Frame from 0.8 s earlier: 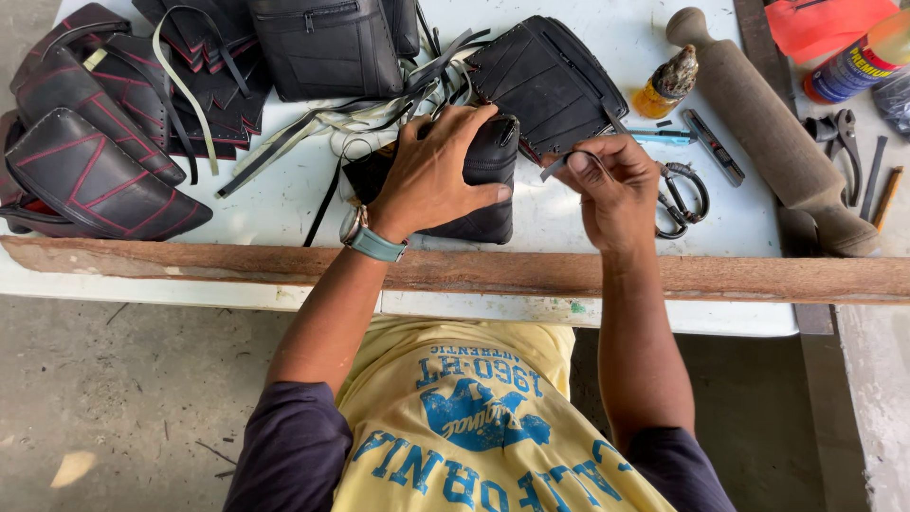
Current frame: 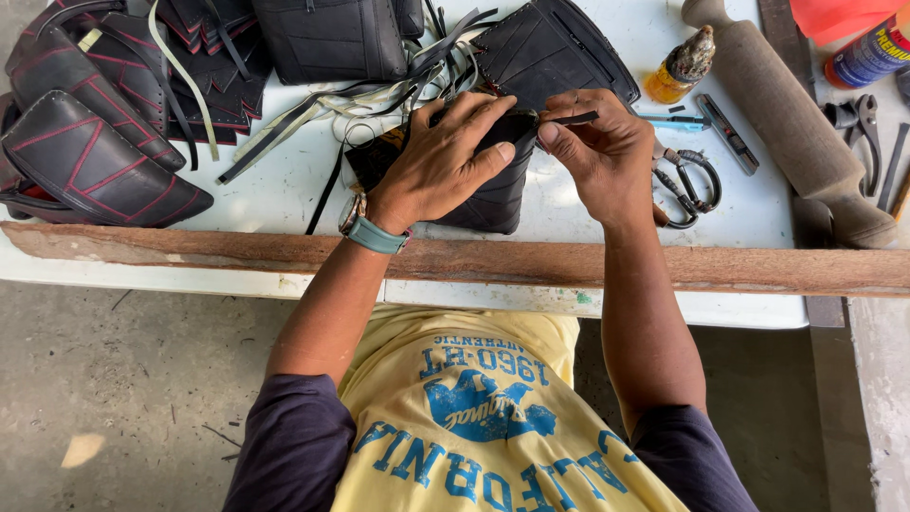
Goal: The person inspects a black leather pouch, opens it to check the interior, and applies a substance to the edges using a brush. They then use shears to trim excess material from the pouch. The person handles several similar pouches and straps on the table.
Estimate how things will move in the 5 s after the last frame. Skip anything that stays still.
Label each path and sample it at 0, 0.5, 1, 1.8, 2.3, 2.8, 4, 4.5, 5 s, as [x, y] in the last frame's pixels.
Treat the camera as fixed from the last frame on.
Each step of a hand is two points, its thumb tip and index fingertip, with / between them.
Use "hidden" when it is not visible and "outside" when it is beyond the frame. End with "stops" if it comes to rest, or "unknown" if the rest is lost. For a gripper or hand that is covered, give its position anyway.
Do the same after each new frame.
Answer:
black leather zip pouch: [488, 178] [498, 192] [508, 203] [488, 206] [479, 210] [468, 206] [498, 128] [524, 133] [518, 143]
metal shears with wrapped handles: [668, 171] [668, 171] [668, 171] [668, 171] [668, 171] [668, 171] [706, 206] [624, 255] [616, 250]
thin black leather strip: [566, 121] [551, 147] [544, 165] [527, 201] hidden hidden hidden hidden hidden
left hand: [508, 151]/[509, 101] [516, 177]/[515, 128] [514, 198]/[515, 148] [485, 260]/[493, 210] [478, 282]/[481, 234] [475, 278]/[467, 232] [433, 125]/[445, 87] [469, 126]/[489, 89] [475, 127]/[488, 103]
right hand: [544, 129]/[548, 117] [567, 135]/[576, 131] [555, 149]/[563, 145] [521, 212]/[532, 201] [503, 237]/[507, 226] [493, 212]/[487, 176] [683, 217]/[708, 208] [635, 272]/[646, 242] [626, 264]/[638, 234]

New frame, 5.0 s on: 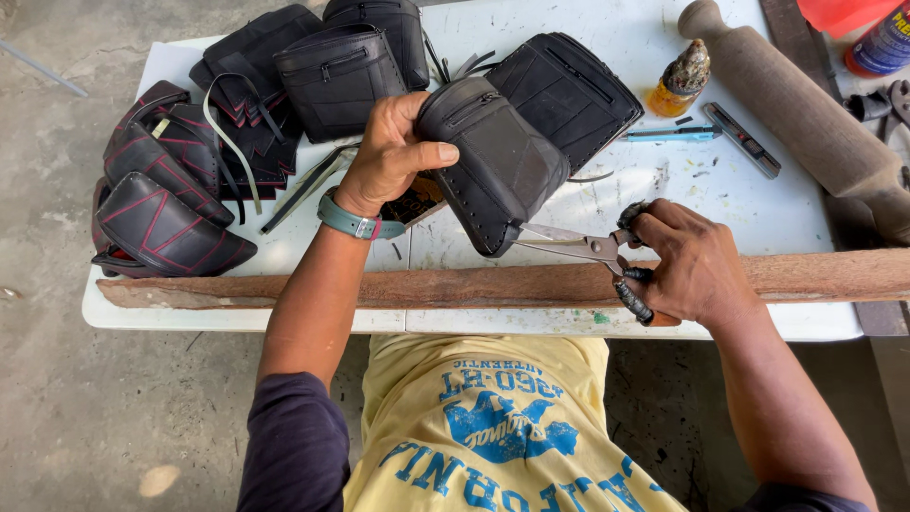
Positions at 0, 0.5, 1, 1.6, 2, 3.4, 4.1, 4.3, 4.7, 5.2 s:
black leather zip pouch: [491, 161] [488, 168] [488, 173] [494, 157] [491, 163] [468, 224] [503, 249] [515, 253] [483, 238] [496, 247]
metal shears with wrapped handles: [609, 253] [605, 250] [609, 249] [630, 235] [621, 247] [686, 192] stops
left hand: [448, 151]/[460, 129] [455, 151]/[468, 130] [457, 155]/[466, 139] [453, 151]/[467, 129] [447, 150]/[464, 128] [471, 197]/[505, 185] [551, 245]/[563, 215] [566, 261]/[589, 229] [497, 221]/[517, 192] [486, 215]/[512, 188]
right hand: [627, 267]/[635, 236] [626, 268]/[633, 239] [634, 262]/[630, 235] [640, 254]/[635, 225] [636, 264]/[632, 234] [533, 231]/[523, 166] [648, 133]/[595, 84] [694, 126]/[597, 89] [622, 133]/[559, 79] [647, 114]/[549, 89]

